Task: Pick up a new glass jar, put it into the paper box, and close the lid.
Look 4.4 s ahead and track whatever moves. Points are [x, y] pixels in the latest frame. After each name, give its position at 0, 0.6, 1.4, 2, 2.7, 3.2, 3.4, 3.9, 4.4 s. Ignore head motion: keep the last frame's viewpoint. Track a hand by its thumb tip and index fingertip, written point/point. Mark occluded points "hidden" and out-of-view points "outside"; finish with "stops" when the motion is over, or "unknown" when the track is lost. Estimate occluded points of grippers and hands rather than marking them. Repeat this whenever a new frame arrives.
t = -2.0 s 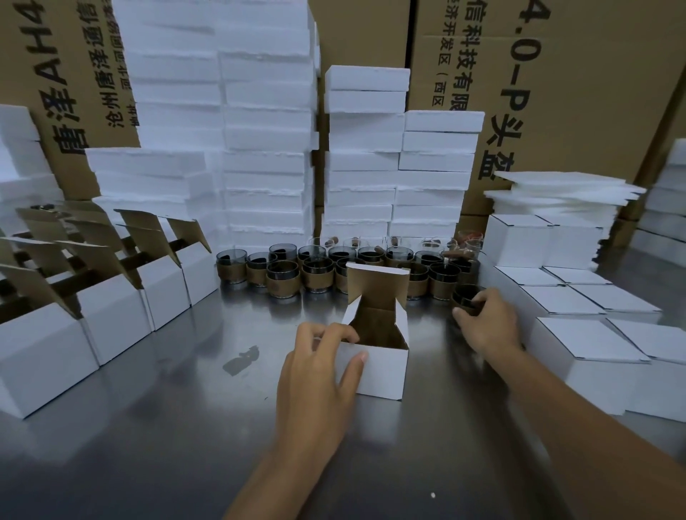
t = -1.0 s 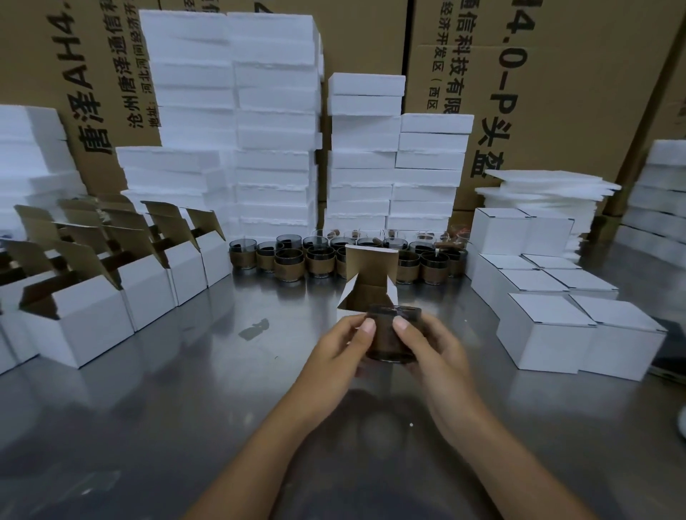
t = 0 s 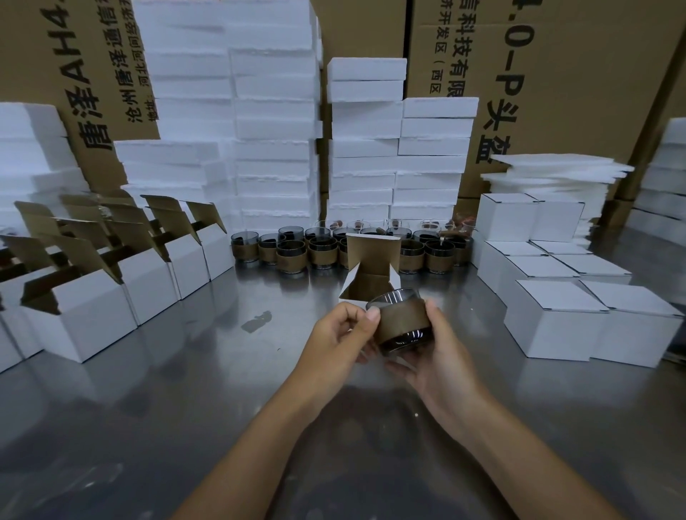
glass jar with brown sleeve: [401, 322] [393, 317] [393, 325] [392, 316] [394, 318] [389, 330] [391, 328] [400, 307] [400, 296]
small white paper box: [368, 289] [368, 289] [368, 289] [368, 289] [368, 289] [368, 289] [368, 289] [368, 289] [374, 320]
left hand: [378, 312]/[376, 328] [366, 309]/[378, 315] [373, 306]/[391, 312] [404, 343]/[382, 292] [371, 310]/[383, 289] [375, 308]/[382, 304] [376, 308]/[381, 299] [354, 306]/[358, 281] [363, 317]/[365, 308]
right hand: [420, 301]/[386, 308] [410, 306]/[390, 305] [367, 339]/[399, 295] [377, 343]/[400, 289] [388, 315]/[394, 295] [403, 302]/[374, 321] [406, 301]/[373, 322] [384, 320]/[417, 277] [383, 324]/[424, 270]

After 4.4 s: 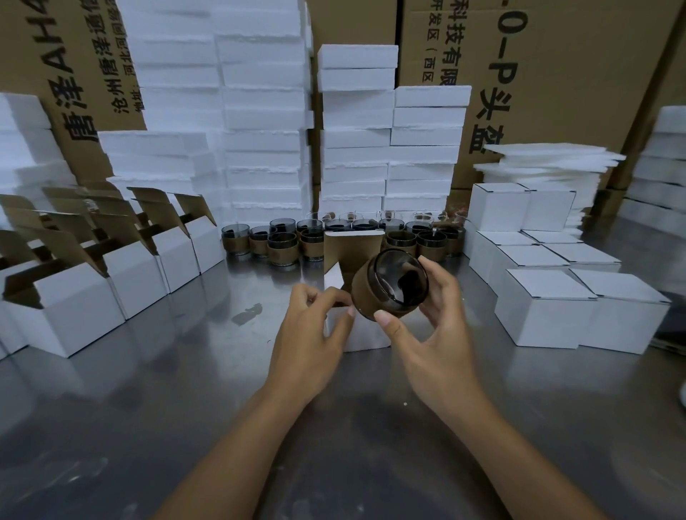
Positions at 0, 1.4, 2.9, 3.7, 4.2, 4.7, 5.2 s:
glass jar with brown sleeve: [388, 285] [393, 304] hidden hidden hidden hidden hidden
small white paper box: [357, 308] [391, 336] [388, 341] [383, 339] [382, 338] [382, 331] [395, 304]
left hand: [352, 307]/[354, 299] [381, 321]/[367, 328] [366, 308]/[369, 276] [356, 303]/[366, 291] [351, 315]/[363, 285] [365, 325]/[350, 271] [362, 291]/[349, 273]
right hand: [371, 314]/[412, 259] [383, 310]/[392, 314] [405, 307]/[406, 294] [377, 315]/[380, 298] [379, 316]/[381, 306] [363, 327]/[406, 279] [375, 319]/[414, 263]

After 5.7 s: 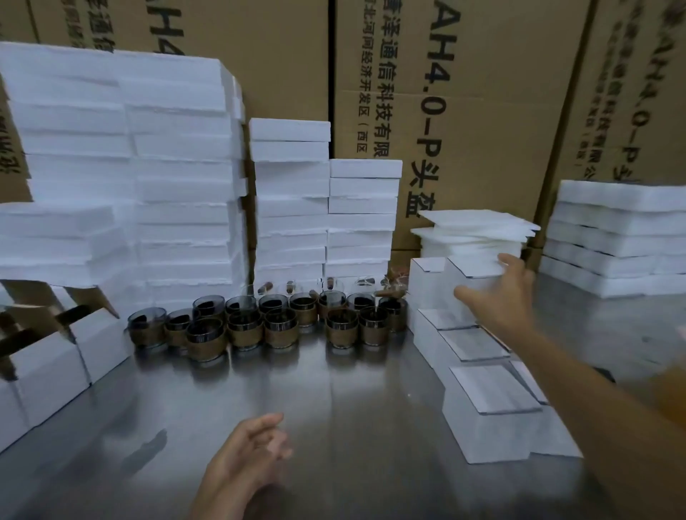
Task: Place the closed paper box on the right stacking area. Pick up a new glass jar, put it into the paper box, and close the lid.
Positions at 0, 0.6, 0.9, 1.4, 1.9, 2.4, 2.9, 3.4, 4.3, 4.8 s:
small white paper box: [479, 283] [491, 293] stops
small white paper box: outside outside outside outside outside outside outside [136, 412] [249, 402] [251, 417]
left hand: [274, 443]/[288, 425] [258, 451]/[290, 437] [280, 448]/[292, 428] [256, 454]/[264, 441] [192, 465]/[199, 452] outside outside [166, 462]/[166, 415] [276, 438]/[280, 411] [298, 441]/[302, 417]
right hand: [456, 286]/[497, 253] [472, 293]/[508, 268] [469, 242]/[488, 217] [324, 467]/[316, 471] [352, 458]/[345, 467] [356, 460]/[348, 469] [356, 459]/[347, 470] [352, 454]/[346, 467] [334, 444]/[326, 455] [345, 340]/[356, 311]

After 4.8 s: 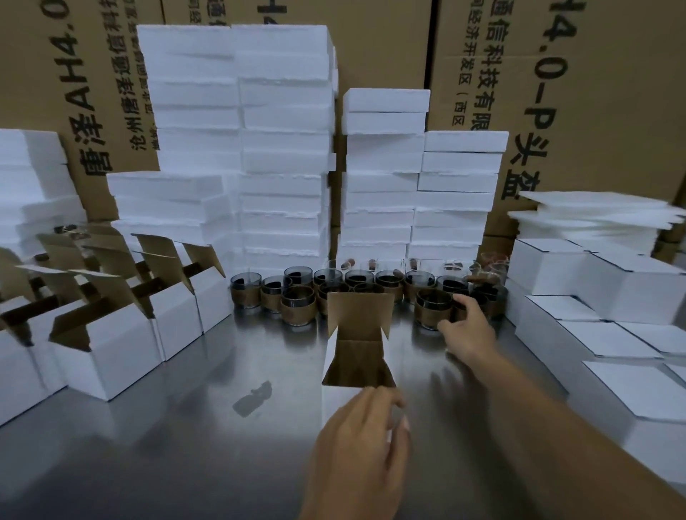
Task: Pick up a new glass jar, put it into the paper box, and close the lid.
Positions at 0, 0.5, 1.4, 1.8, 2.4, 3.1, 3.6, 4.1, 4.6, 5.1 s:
glass jar with brown sleeve: [433, 309] [438, 322] [432, 432] [417, 431] [419, 423] [433, 414] [425, 412] [426, 433] [428, 423] [428, 420]
left hand: [412, 412]/[411, 388] [408, 420]/[411, 410] [395, 417]/[415, 402] [397, 418]/[405, 397] [396, 418]/[398, 388] [411, 437]/[399, 384] [392, 416]/[396, 385] [386, 409]/[416, 400] [415, 449]/[405, 375] [414, 456]/[407, 385]
right hand: [440, 321]/[452, 292] [423, 319]/[439, 319] [437, 407]/[428, 394] [412, 430]/[425, 393] [426, 420]/[427, 400] [463, 399]/[412, 400] [431, 413]/[438, 376] [390, 459]/[438, 399] [394, 465]/[431, 388] [401, 460]/[434, 386]

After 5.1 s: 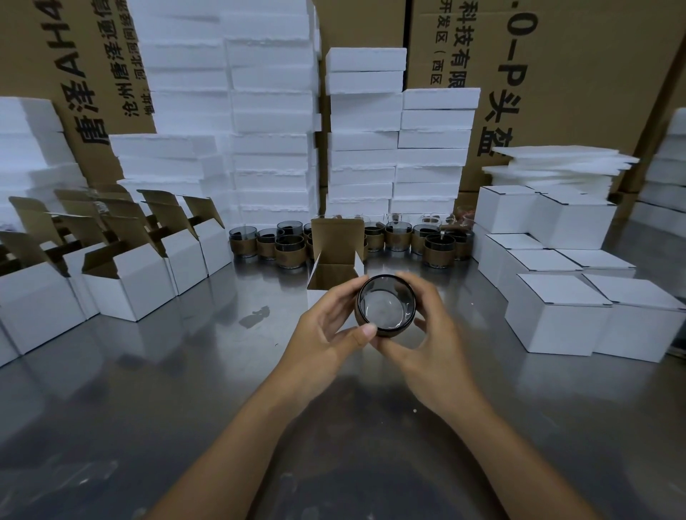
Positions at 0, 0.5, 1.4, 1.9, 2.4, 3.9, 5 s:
glass jar with brown sleeve: [386, 306] [379, 314] [383, 318] [392, 309] [385, 309] [402, 290] [388, 318]
small white paper box: [333, 284] [333, 284] [333, 284] [333, 284] [335, 304] [388, 344] [390, 341]
left hand: [375, 330]/[370, 281] [355, 300]/[370, 286] [368, 303]/[377, 292] [345, 297]/[351, 279] [334, 304]/[334, 290] [383, 333]/[370, 332] [356, 298]/[353, 268]
right hand: [366, 334]/[389, 277] [367, 316]/[387, 282] [391, 293]/[382, 304] [364, 323]/[395, 286] [360, 328]/[388, 276] [379, 317]/[402, 314] [429, 293]/[431, 274]

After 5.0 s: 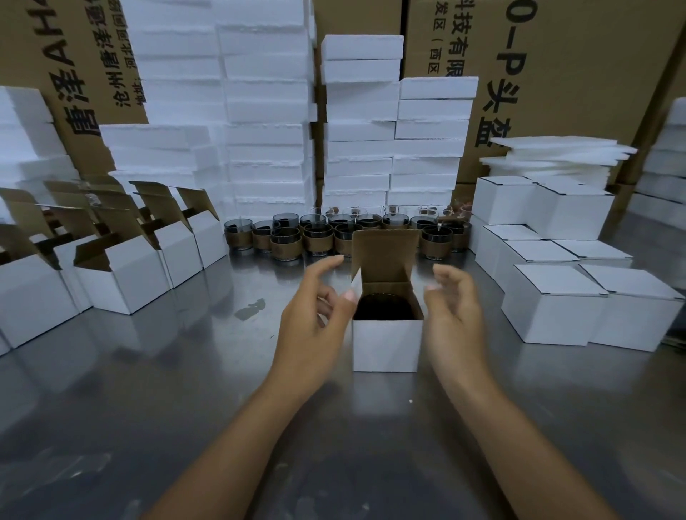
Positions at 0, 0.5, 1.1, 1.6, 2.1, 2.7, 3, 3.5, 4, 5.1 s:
small white paper box: [386, 331] [382, 331] [381, 333] [370, 332] [368, 330] [370, 331] [370, 330] [375, 331] [380, 325] [516, 210]
left hand: [352, 289]/[348, 258] [363, 296]/[344, 257] [360, 304]/[355, 286] [347, 280]/[354, 286] [339, 285]/[353, 279] [339, 288]/[354, 281] [350, 296]/[356, 281] [361, 306]/[360, 285] [353, 307]/[358, 280] [349, 292]/[354, 282]
right hand: [425, 284]/[428, 265] [399, 300]/[411, 260] [419, 271]/[396, 281] [395, 293]/[380, 286] [389, 288]/[379, 291] [394, 295]/[381, 289] [393, 293]/[382, 287] [395, 300]/[385, 295] [365, 315]/[392, 279] [485, 198]/[521, 168]

